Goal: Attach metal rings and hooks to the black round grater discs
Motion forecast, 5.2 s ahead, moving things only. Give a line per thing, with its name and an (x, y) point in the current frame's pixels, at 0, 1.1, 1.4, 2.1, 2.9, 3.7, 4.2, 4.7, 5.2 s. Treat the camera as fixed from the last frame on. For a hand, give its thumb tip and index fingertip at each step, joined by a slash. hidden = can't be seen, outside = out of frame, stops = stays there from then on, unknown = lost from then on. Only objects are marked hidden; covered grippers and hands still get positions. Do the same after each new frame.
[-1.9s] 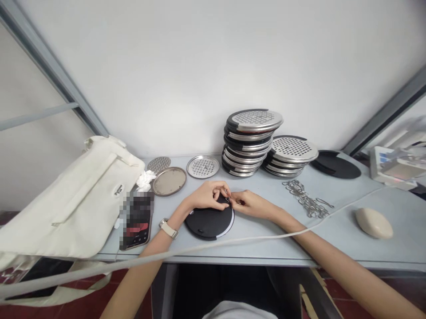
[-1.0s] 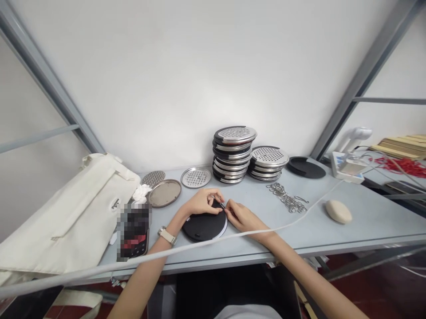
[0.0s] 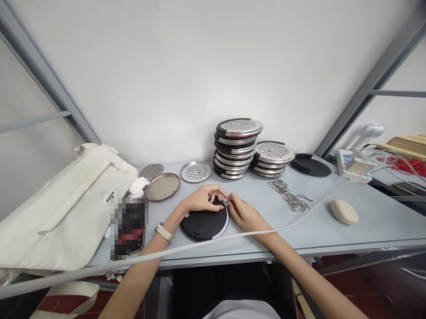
right hand: (229, 203)/(229, 207) (226, 205)/(223, 203) (226, 203)/(220, 201) (227, 207)/(217, 201) (226, 207)/(220, 203) (226, 204)/(220, 201) (226, 203)/(224, 201) (226, 202)/(226, 206) (228, 206)/(230, 210)

